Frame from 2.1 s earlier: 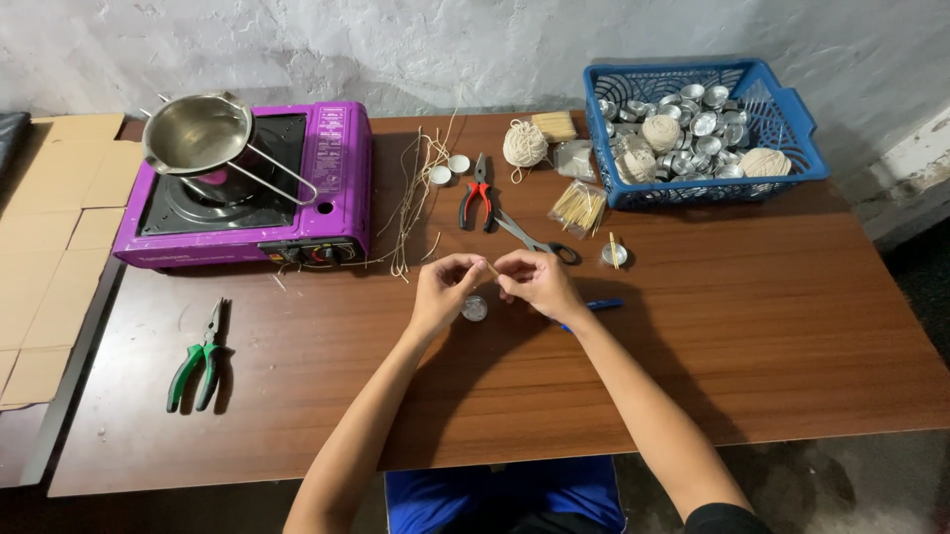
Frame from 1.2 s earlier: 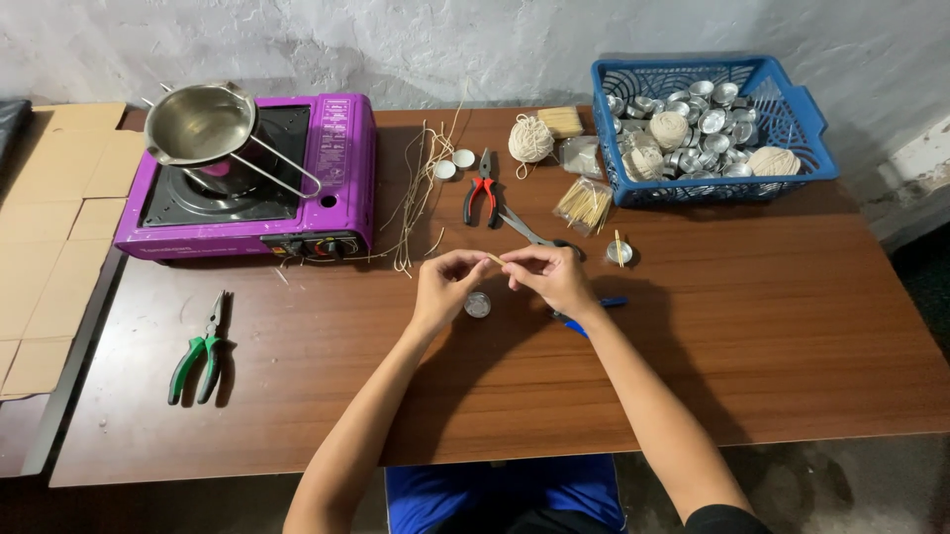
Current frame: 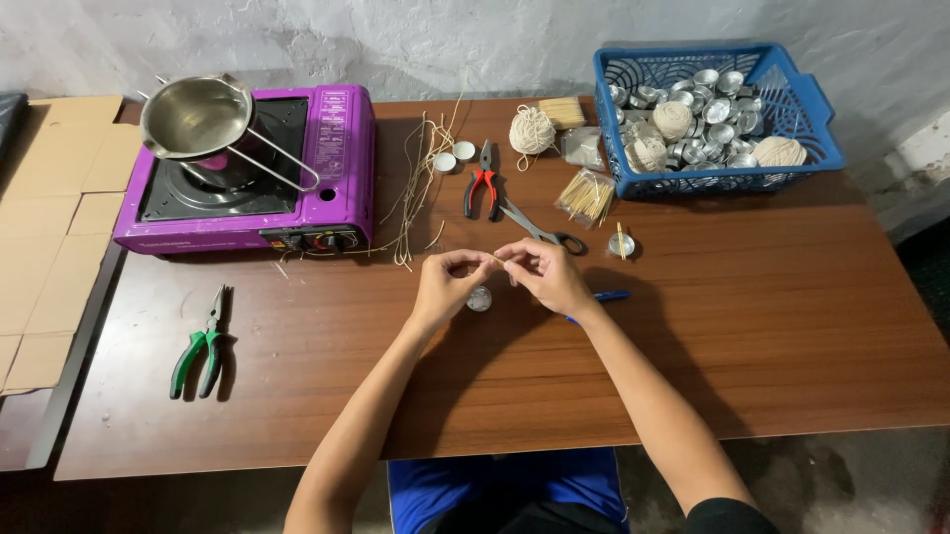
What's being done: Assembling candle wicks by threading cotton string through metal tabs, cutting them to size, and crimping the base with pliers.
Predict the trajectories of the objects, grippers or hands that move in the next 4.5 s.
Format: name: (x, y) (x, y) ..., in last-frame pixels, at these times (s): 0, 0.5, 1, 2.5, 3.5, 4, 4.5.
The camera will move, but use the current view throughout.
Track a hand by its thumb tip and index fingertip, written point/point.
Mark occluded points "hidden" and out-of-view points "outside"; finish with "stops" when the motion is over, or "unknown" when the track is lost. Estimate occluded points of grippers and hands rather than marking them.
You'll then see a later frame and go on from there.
small wooden stick: (497, 260) (494, 256) (493, 256) (498, 256) (496, 257) (482, 278) (491, 263)
left hand: (496, 265)/(497, 259) (500, 259)/(499, 256) (497, 260)/(496, 254) (496, 258)/(499, 261) (489, 259)/(488, 256) (477, 274)/(476, 268) (490, 273)/(492, 259)
right hand: (506, 265)/(496, 251) (508, 260)/(495, 254) (507, 258)/(495, 250) (505, 256)/(497, 252) (509, 256)/(500, 256) (489, 273)/(488, 276) (502, 261)/(499, 262)

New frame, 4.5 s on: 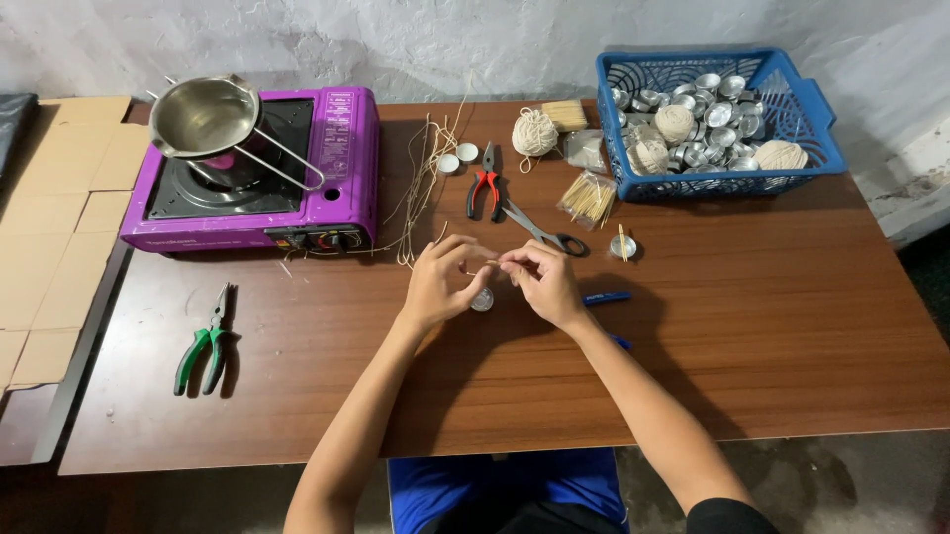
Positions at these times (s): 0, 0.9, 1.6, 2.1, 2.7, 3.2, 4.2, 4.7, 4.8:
left hand: (492, 272)/(494, 258) (495, 260)/(493, 247) (500, 261)/(499, 262) (506, 254)/(502, 257) (499, 264)/(495, 258) (503, 261)/(502, 256) (498, 260)/(498, 256) stops

